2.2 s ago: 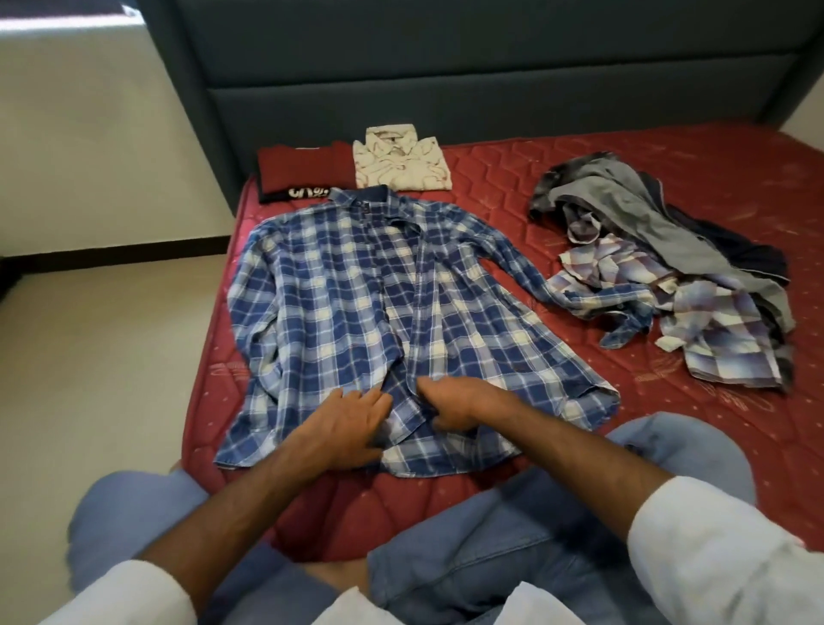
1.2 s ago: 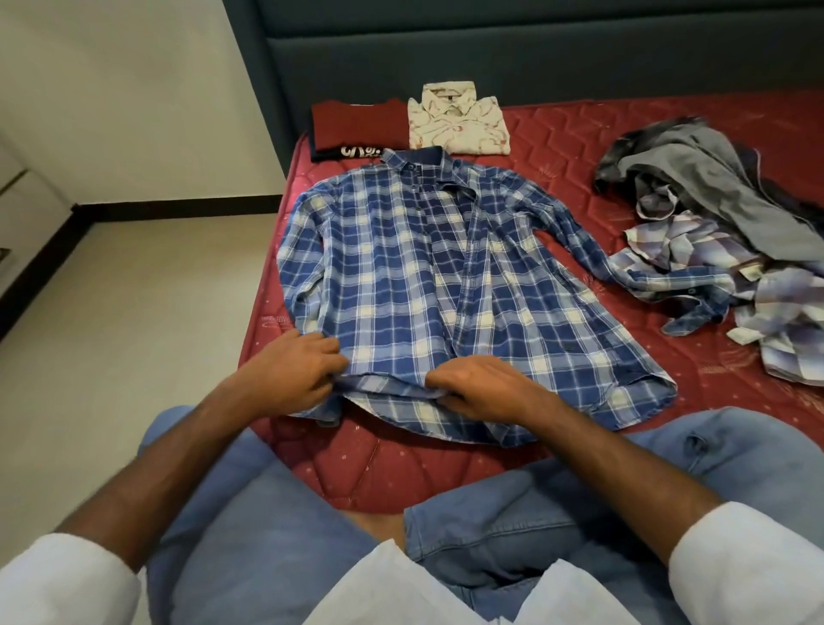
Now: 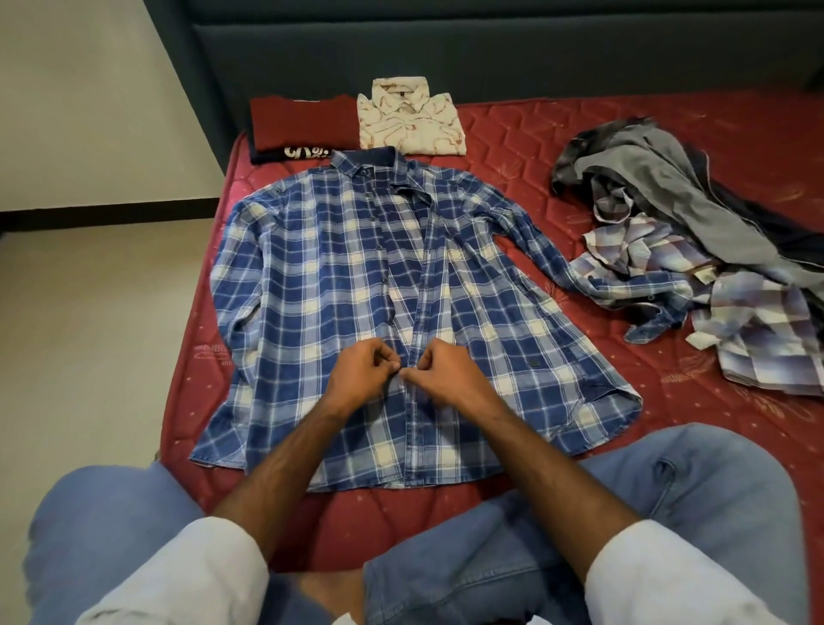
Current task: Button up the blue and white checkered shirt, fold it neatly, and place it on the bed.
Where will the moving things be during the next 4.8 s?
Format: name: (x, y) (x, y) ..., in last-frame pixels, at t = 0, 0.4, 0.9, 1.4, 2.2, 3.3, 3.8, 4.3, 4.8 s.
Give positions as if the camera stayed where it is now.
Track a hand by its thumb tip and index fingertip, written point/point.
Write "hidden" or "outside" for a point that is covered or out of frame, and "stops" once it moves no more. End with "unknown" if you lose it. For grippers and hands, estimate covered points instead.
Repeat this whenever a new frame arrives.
left hand: (395, 366)/(395, 364) (396, 367)/(395, 366) (394, 369)/(394, 366) (393, 372)/(392, 368) (403, 373)/(393, 357) (393, 325)/(390, 323) (391, 323)/(391, 321) (396, 316)/(393, 323) (390, 328)/(376, 314)
right hand: (404, 372)/(424, 366) (420, 372)/(424, 374) (405, 368)/(409, 367) (416, 374)/(410, 371) (408, 374)/(411, 379) (409, 323)/(414, 324) (402, 323)/(403, 317) (402, 331)/(399, 324) (398, 325)/(403, 323)

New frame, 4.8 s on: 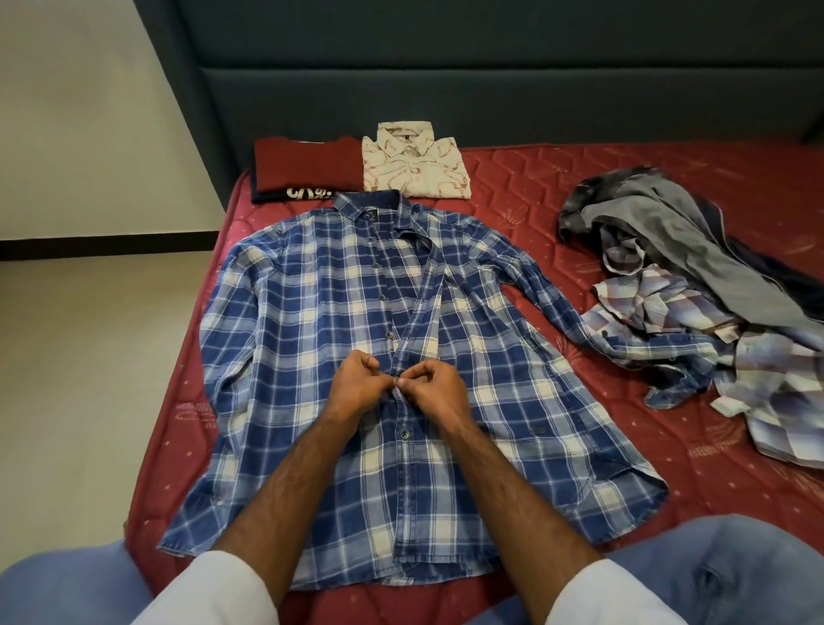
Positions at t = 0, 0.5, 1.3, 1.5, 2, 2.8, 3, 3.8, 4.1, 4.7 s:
left hand: (390, 385)/(376, 370) (381, 349)/(376, 346) (385, 329)/(384, 332) (385, 331)/(383, 332) (387, 335)/(383, 336) (385, 332)/(384, 334) (381, 332)/(379, 329) (381, 338)/(374, 328) (358, 297)/(364, 291) (379, 303)/(378, 300)
right hand: (399, 382)/(406, 380) (420, 334)/(419, 334) (399, 326)/(402, 331) (395, 332)/(398, 333) (405, 334)/(396, 333) (390, 340)/(396, 336) (389, 339)/(394, 337) (390, 337)/(398, 334) (401, 314)/(403, 320) (396, 287)/(399, 286)

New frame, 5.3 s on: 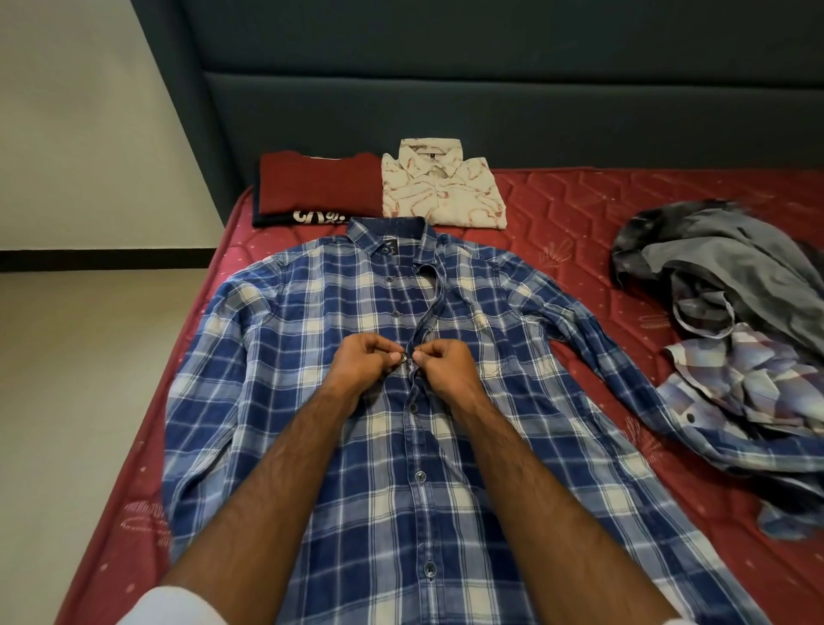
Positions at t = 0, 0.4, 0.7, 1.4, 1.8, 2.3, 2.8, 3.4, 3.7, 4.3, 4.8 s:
left hand: (395, 361)/(399, 355) (396, 363)/(397, 357) (396, 355)/(396, 356) (392, 365)/(384, 352) (389, 364)/(380, 348) (379, 311)/(388, 310) (387, 314)/(386, 314) (392, 317)/(389, 313) (393, 307)/(390, 317) (389, 315)/(382, 309) (384, 317)/(369, 302)
right hand: (416, 355)/(413, 358) (421, 364)/(411, 358) (415, 365)/(409, 355) (406, 371)/(410, 362) (407, 361)/(410, 358) (396, 303)/(417, 316) (406, 308)/(406, 312) (408, 320)/(403, 312) (392, 318)/(401, 317) (395, 315)/(401, 322) (398, 309)/(401, 321)

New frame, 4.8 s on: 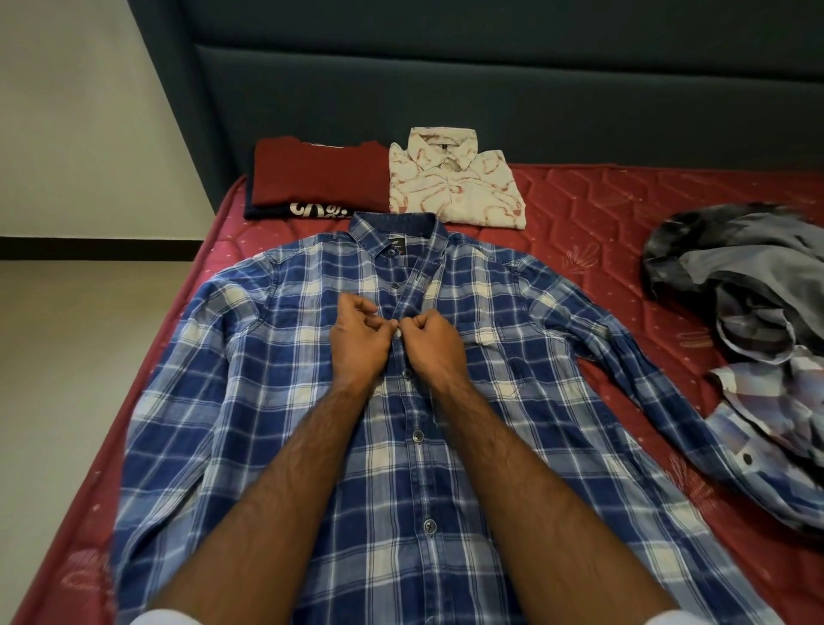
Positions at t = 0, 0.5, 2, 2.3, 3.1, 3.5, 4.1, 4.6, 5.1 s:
blue and white checkered shirt: (424, 479) (422, 464) outside outside (421, 479) stops
left hand: (388, 326)/(371, 308) (393, 425)/(387, 382) outside outside (391, 320)/(395, 310) (402, 323)/(394, 320) (393, 321)/(394, 316) (398, 322)/(397, 317) (401, 311)/(400, 317)
right hand: (404, 318)/(408, 330) (448, 416)/(461, 376) outside outside (401, 313)/(440, 309) (430, 315)/(434, 321) (413, 325)/(414, 323) (412, 316)/(412, 314) (401, 323)/(413, 318)

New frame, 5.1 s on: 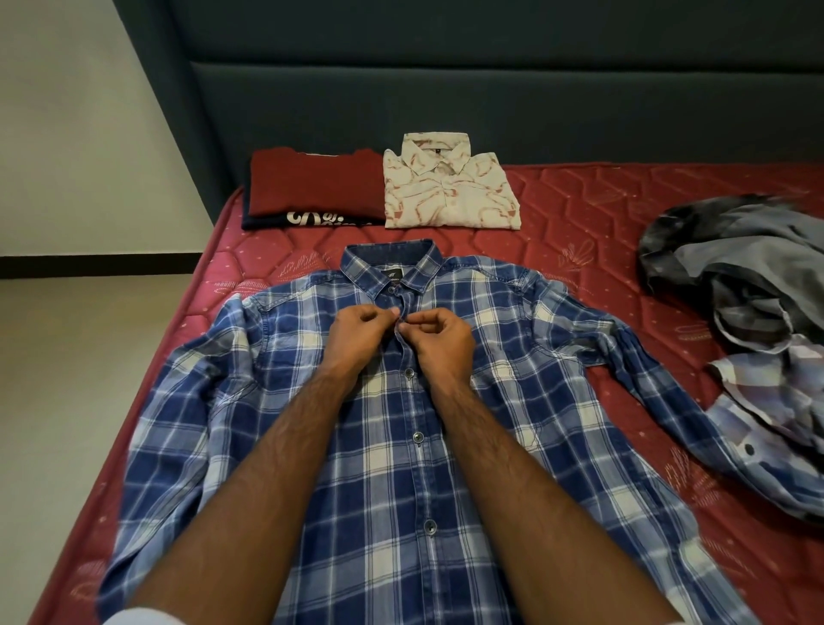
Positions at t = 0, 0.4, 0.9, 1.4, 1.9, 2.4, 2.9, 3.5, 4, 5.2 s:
left hand: (400, 315)/(398, 321) (396, 320)/(392, 317) (400, 327)/(385, 313) (380, 289)/(385, 284) (394, 293)/(395, 292) (391, 299)/(390, 292) (387, 301)/(386, 291) (386, 300)/(382, 295) (394, 297)/(387, 292) (387, 301)/(392, 306)
right hand: (399, 326)/(411, 321) (401, 332)/(412, 319) (410, 332)/(419, 320) (392, 296)/(408, 296) (416, 287)/(416, 287) (408, 288)/(412, 288) (400, 300)/(399, 300) (397, 294)/(398, 294) (398, 299)/(391, 293) (402, 290)/(405, 286)

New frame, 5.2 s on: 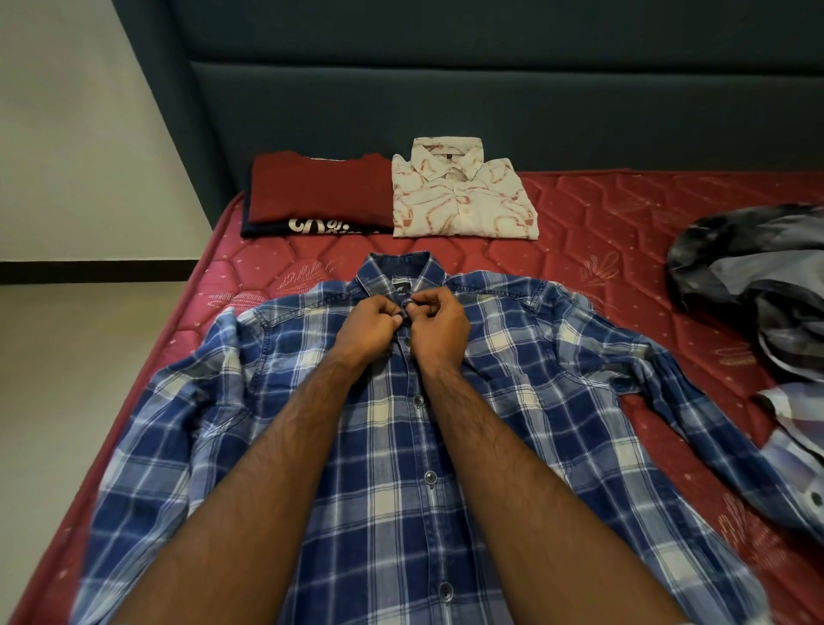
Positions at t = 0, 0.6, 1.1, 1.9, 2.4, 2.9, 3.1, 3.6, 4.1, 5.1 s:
blue and white checkered shirt: (436, 519) (438, 521) (435, 519) (434, 521) (442, 512) outside outside outside outside hidden
left hand: (395, 316)/(401, 322) (395, 310)/(394, 329) (391, 312)/(396, 322) (398, 289)/(376, 305) (359, 431)/(357, 389) (146, 595)/(176, 513) (87, 624)/(148, 557) (222, 456)/(219, 507) (225, 420)/(217, 419) unknown
right hand: (412, 305)/(416, 300) (409, 298)/(433, 297) (398, 313)/(409, 308) (423, 303)/(416, 301) (391, 452)/(404, 400) outside outside outside outside unknown

